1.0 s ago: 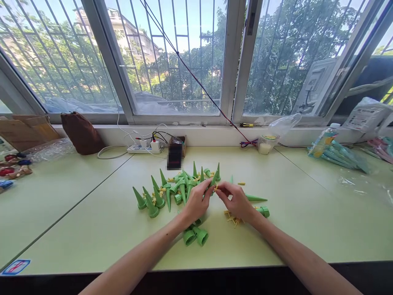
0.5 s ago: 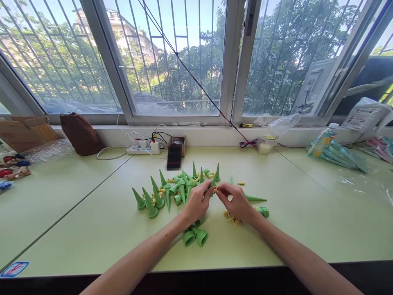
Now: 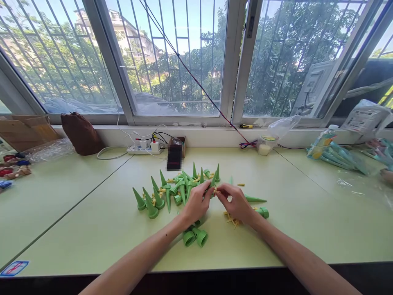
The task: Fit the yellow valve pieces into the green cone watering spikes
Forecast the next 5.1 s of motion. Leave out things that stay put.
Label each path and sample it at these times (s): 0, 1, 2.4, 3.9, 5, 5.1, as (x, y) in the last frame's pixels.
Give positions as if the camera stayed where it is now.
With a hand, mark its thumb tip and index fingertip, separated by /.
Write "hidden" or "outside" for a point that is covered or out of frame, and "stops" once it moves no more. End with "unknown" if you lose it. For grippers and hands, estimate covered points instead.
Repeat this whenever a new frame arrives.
yellow valve piece: (215, 189) (212, 175) stops
left hand: (214, 188)/(217, 189) (207, 182)/(208, 178) (204, 184)/(208, 181) (209, 187)/(214, 185) (207, 234)/(195, 238) (204, 231)/(194, 239)
right hand: (217, 193)/(216, 196) (219, 186)/(218, 190) (218, 189)/(219, 199) (217, 190)/(222, 201) (227, 178)/(225, 187) (227, 178)/(225, 187)

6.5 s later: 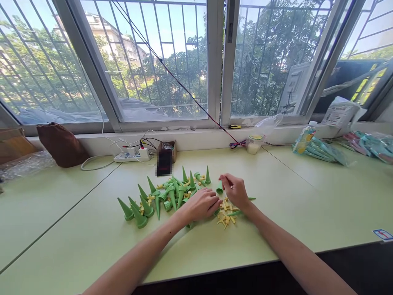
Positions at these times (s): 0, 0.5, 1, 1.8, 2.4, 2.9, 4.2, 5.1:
green cone watering spike: (215, 211) (214, 207) (217, 200) (213, 195) (204, 192) (196, 176) (207, 185) (209, 187)
left hand: (221, 202)/(215, 209) (224, 218)/(214, 206) (224, 210)/(216, 202) (222, 203)/(220, 186) (206, 192)/(218, 182) (203, 179)/(199, 170) (212, 185)/(208, 176) (211, 186)/(213, 177)
right hand: (221, 176)/(219, 183) (223, 176)/(221, 182) (223, 176)/(221, 183) (220, 179)/(221, 187) (219, 180)/(219, 188) (218, 182)/(219, 188) (216, 189)/(218, 191) (214, 187)/(211, 189)

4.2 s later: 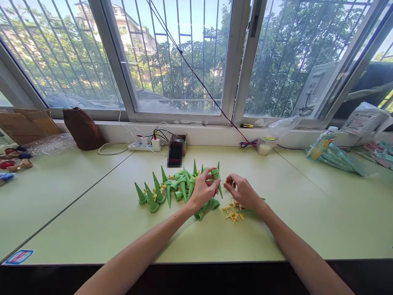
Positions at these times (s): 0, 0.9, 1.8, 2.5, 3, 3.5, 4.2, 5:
left hand: (223, 179)/(219, 170) (222, 181)/(223, 172) (221, 181)/(223, 175) stops
right hand: (225, 184)/(227, 186) (225, 182)/(221, 183) (227, 181)/(220, 182) stops

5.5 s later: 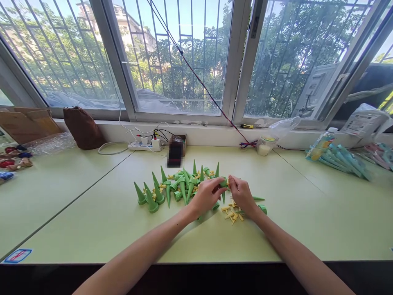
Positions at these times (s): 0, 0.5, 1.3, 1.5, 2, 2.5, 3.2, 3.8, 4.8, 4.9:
green cone watering spike: (223, 188) (221, 184) (221, 185) (221, 185) (223, 188) (222, 188) (222, 187) (219, 196) (219, 200) (219, 200)
yellow valve piece: (228, 184) (224, 181) (225, 182) (226, 183) (226, 184) (225, 183) (225, 183) (224, 192) (223, 197) (223, 197)
left hand: (226, 189)/(226, 185) (224, 183)/(221, 179) (225, 184)/(223, 180) (224, 184)/(224, 181) (226, 184)/(224, 182) (226, 183)/(224, 181) (225, 181)/(221, 180) (223, 190)/(223, 185) (219, 188)/(219, 187) (219, 188)/(219, 188)
right hand: (229, 176)/(232, 188) (226, 178)/(227, 185) (226, 178)/(232, 190) (227, 178)/(231, 190) (227, 178)/(230, 190) (226, 179)/(229, 191) (227, 176)/(231, 188) (230, 182)/(230, 185) (233, 186)/(233, 190) (232, 182)/(232, 185)

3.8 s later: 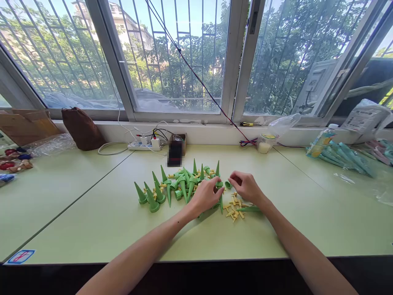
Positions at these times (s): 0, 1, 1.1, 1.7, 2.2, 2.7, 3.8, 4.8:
green cone watering spike: (220, 194) (219, 199) (219, 199) (220, 199) (220, 199) (219, 198) (218, 184) (219, 183)
yellow valve piece: (224, 190) (223, 195) (223, 195) (223, 195) (224, 196) (223, 195) (224, 179) (225, 179)
left hand: (223, 188)/(223, 183) (219, 187)/(219, 185) (219, 187)/(219, 186) (220, 190)/(220, 188) (221, 190)/(221, 189) (219, 188)/(220, 188) (218, 177)/(220, 176) (221, 182)/(222, 173)
right hand: (230, 180)/(231, 184) (233, 185)/(234, 188) (233, 180)/(232, 184) (230, 178)/(230, 182) (229, 177)/(229, 181) (229, 176)/(230, 181) (228, 177)/(226, 181) (226, 178)/(224, 178)

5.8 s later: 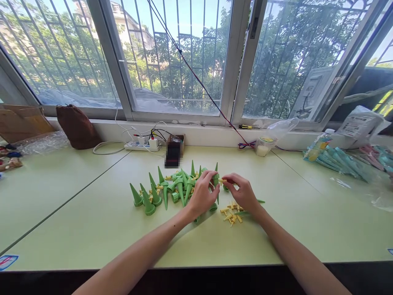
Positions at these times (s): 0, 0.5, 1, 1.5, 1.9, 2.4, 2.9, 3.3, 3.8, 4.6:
right hand: (224, 181)/(222, 181) (224, 179)/(224, 187) (222, 183)/(228, 192) (222, 183)/(222, 184) (223, 182)/(224, 187) (223, 180)/(225, 189) (225, 180)/(226, 187) (222, 182)/(224, 188) (222, 183)/(222, 186) (223, 182)/(224, 189)

